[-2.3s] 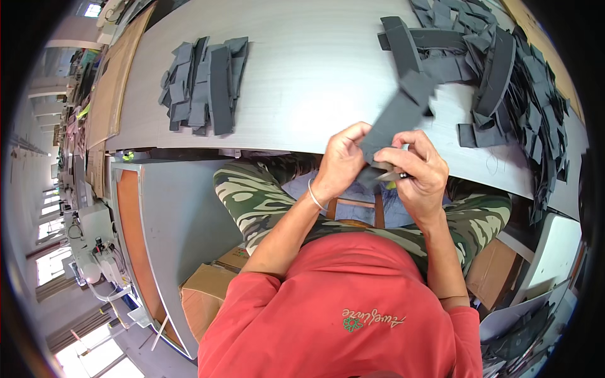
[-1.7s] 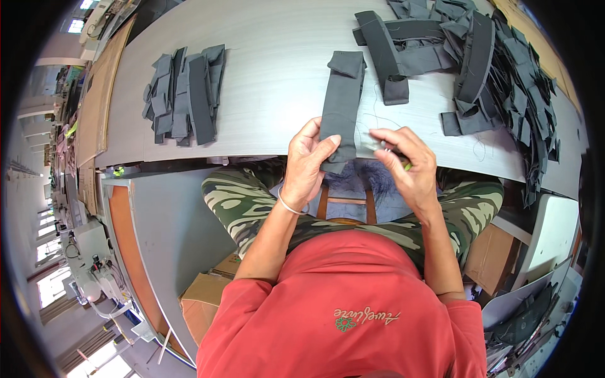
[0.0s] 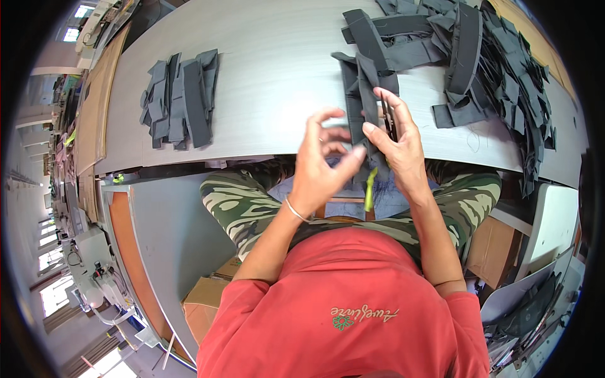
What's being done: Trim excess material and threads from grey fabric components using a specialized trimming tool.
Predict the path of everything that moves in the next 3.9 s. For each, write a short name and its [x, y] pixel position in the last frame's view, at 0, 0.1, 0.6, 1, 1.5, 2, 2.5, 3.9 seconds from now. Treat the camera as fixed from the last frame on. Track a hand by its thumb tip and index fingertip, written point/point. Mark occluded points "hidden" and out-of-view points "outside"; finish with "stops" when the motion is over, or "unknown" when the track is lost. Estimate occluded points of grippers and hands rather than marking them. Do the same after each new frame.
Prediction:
thread snips with yellow-green cord: [388, 119] [382, 128] [375, 132] [387, 139] [381, 142] [379, 137] [357, 138] [404, 105]
grey fabric collar piece: [364, 109] [347, 121] [338, 112] [341, 119] [342, 121] [338, 122] [336, 119] [213, 76]
left hand: [357, 148]/[340, 112] [351, 124]/[333, 93] [356, 117]/[337, 96] [351, 125]/[344, 106] [352, 126]/[343, 106] [347, 131]/[340, 108] [346, 134]/[339, 108] [227, 74]/[201, 47]
right hand: [362, 128]/[373, 94] [361, 142]/[362, 100] [365, 136]/[359, 108] [389, 143]/[386, 125] [383, 144]/[378, 136] [382, 139]/[382, 132] [359, 144]/[362, 138] [380, 115]/[391, 85]

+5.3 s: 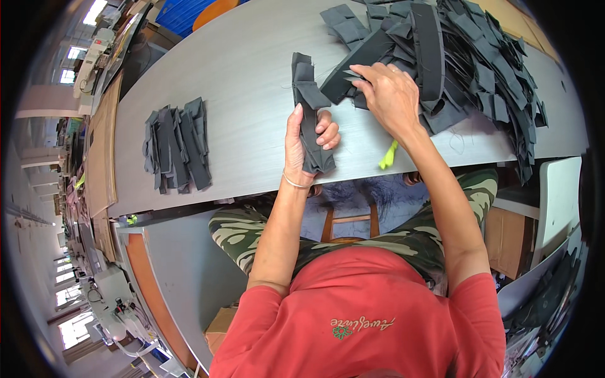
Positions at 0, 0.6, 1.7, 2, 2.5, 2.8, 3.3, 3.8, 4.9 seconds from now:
thread snips with yellow-green cord: [357, 77] [376, 105] [366, 124] [364, 143] [347, 134] [354, 129] [357, 171] [353, 162] [371, 153]
grey fabric collar piece: [310, 113] [316, 145] [346, 167] [337, 160] [342, 162] [341, 167] [332, 161] [337, 165] [322, 155]
left hand: [294, 103]/[317, 113] [309, 140]/[323, 136] [350, 209]/[355, 169] [342, 195]/[344, 174] [342, 198]/[348, 180] [349, 206]/[352, 180] [344, 203]/[341, 168] [340, 198]/[342, 172] [326, 190]/[329, 169]
right hand: [357, 84]/[355, 71] [369, 107]/[363, 92] [367, 126]/[365, 118] [360, 144]/[359, 135] [347, 135]/[348, 129] [353, 130]/[350, 122] [356, 176]/[350, 161] [352, 165]/[347, 154] [362, 160]/[358, 149]

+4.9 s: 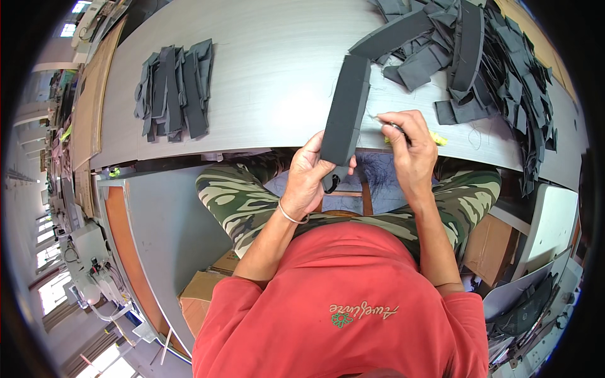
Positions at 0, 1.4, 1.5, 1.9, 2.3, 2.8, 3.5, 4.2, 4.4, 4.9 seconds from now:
thread snips with yellow-green cord: [393, 126] [405, 139] [413, 139] [387, 138] [382, 143] [427, 138] [386, 166] [365, 157] [384, 167] [373, 158]
grey fabric collar piece: [345, 115] [347, 123] [347, 121] [356, 121] [358, 123] [356, 124] [367, 120] [373, 118] [343, 95] [358, 105]
left hand: [341, 155]/[344, 134] [341, 141]/[338, 129] [340, 139]/[339, 126] [349, 140]/[348, 126] [352, 140]/[353, 128] [352, 144]/[352, 128] [346, 159]/[343, 113] [347, 166]/[361, 124] [333, 158]/[348, 128] [351, 147]/[354, 128]
right hand: [382, 131]/[380, 118] [391, 146]/[396, 120] [399, 142]/[403, 115] [386, 150]/[385, 127] [390, 146]/[386, 131] [402, 145]/[403, 126] [367, 180]/[365, 144] [369, 160]/[369, 148] [368, 186]/[367, 154] [371, 157]/[362, 143]

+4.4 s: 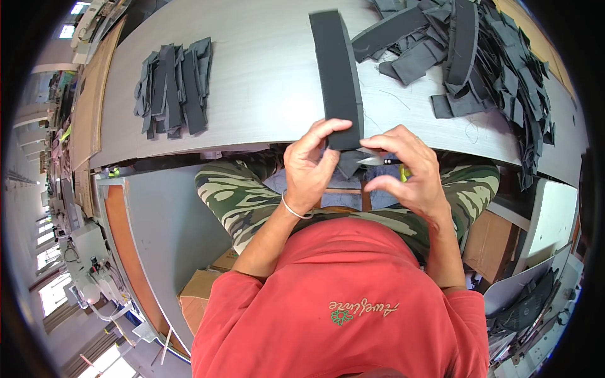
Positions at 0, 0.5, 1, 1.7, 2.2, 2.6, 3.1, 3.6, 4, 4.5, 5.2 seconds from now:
thread snips with yellow-green cord: [381, 159] [370, 151] [397, 134] [372, 162] [394, 125] [396, 123] [372, 121] [367, 126] [363, 124] [361, 149] [357, 156]
grey fabric collar piece: [339, 90] [355, 99] [345, 105] [345, 110] [343, 149] [336, 170] [339, 170] [338, 171] [340, 173] [342, 177] [335, 178]
left hand: [331, 151]/[345, 122] [349, 141]/[351, 122] [347, 138]/[343, 116] [348, 132]/[346, 112] [339, 123]/[334, 121] [338, 124]/[348, 118] [333, 124]/[345, 120] [336, 119]/[345, 124] [343, 123]/[347, 124] [320, 121]/[334, 118] [314, 120]/[332, 122]
right hand: [365, 178]/[364, 146] [369, 151]/[360, 136] [376, 135]/[382, 115] [365, 157]/[366, 143] [367, 132]/[360, 129] [372, 123]/[370, 109] [373, 127]/[370, 112] [369, 132]/[367, 116] [369, 131]/[365, 118] [357, 151]/[350, 134] [358, 163]/[355, 148]

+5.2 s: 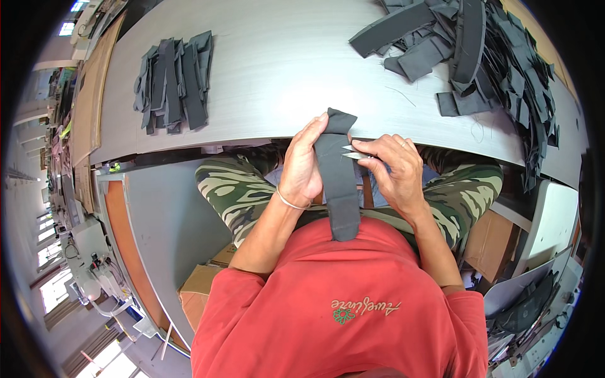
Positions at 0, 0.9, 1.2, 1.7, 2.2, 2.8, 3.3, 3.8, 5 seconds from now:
thread snips with yellow-green cord: [361, 153] [353, 158] [354, 158] [345, 160] [377, 142] [414, 111] [407, 125] [380, 142] [389, 148]
grey fabric collar piece: [338, 175] [342, 179] [341, 179] [344, 181] [344, 179] [365, 172] [337, 92] [336, 104] [322, 93]
left hand: [318, 115]/[336, 118] [327, 119]/[323, 133] [331, 120]/[324, 133] [334, 121]/[328, 134] [332, 120]/[334, 132] [358, 169]/[373, 137] [354, 130]/[358, 121] [324, 93]/[317, 86] [336, 113]/[307, 83]
right hand: [362, 160]/[359, 145] [355, 165]/[353, 151] [353, 164]/[350, 150] [345, 168]/[344, 154] [355, 149]/[361, 123] [384, 115]/[382, 112] [366, 130]/[371, 89] [369, 143]/[363, 123] [360, 146]/[371, 142]

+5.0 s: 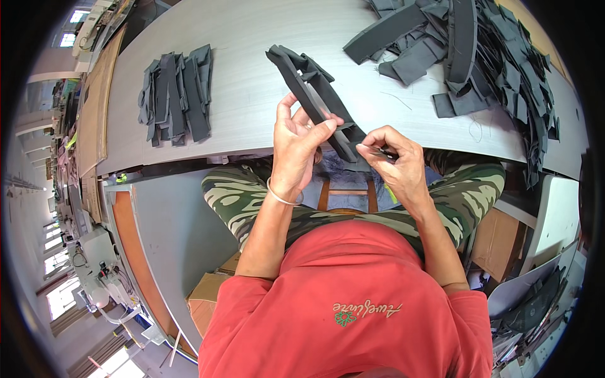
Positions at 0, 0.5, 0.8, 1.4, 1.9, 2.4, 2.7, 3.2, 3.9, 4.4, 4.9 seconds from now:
thread snips with yellow-green cord: [386, 153] [389, 142] [389, 138] [386, 155] [412, 147] [377, 143] [376, 142] [373, 143] [369, 140] [347, 134] hidden
grey fabric collar piece: [318, 102] [315, 114] [318, 106] [322, 109] [315, 107] [313, 115] [311, 114] [312, 116] [313, 116] [311, 121] [317, 112]
left hand: [332, 121]/[303, 93] [331, 126]/[321, 114] [346, 135]/[335, 120] [333, 123]/[325, 115] [334, 135]/[322, 109] [345, 147]/[324, 112] [346, 149]/[325, 113] [348, 149]/[327, 112] [349, 150]/[326, 113] [346, 153]/[320, 113] [345, 145]/[330, 112]
right hand: [358, 153]/[368, 148] [366, 142]/[366, 130] [367, 135]/[365, 125] [390, 160]/[372, 141] [399, 158]/[397, 136] [380, 148]/[378, 136] [384, 146]/[379, 137] [382, 148]/[379, 138] [375, 147]/[375, 136] [356, 142]/[357, 130] [360, 138]/[357, 133]

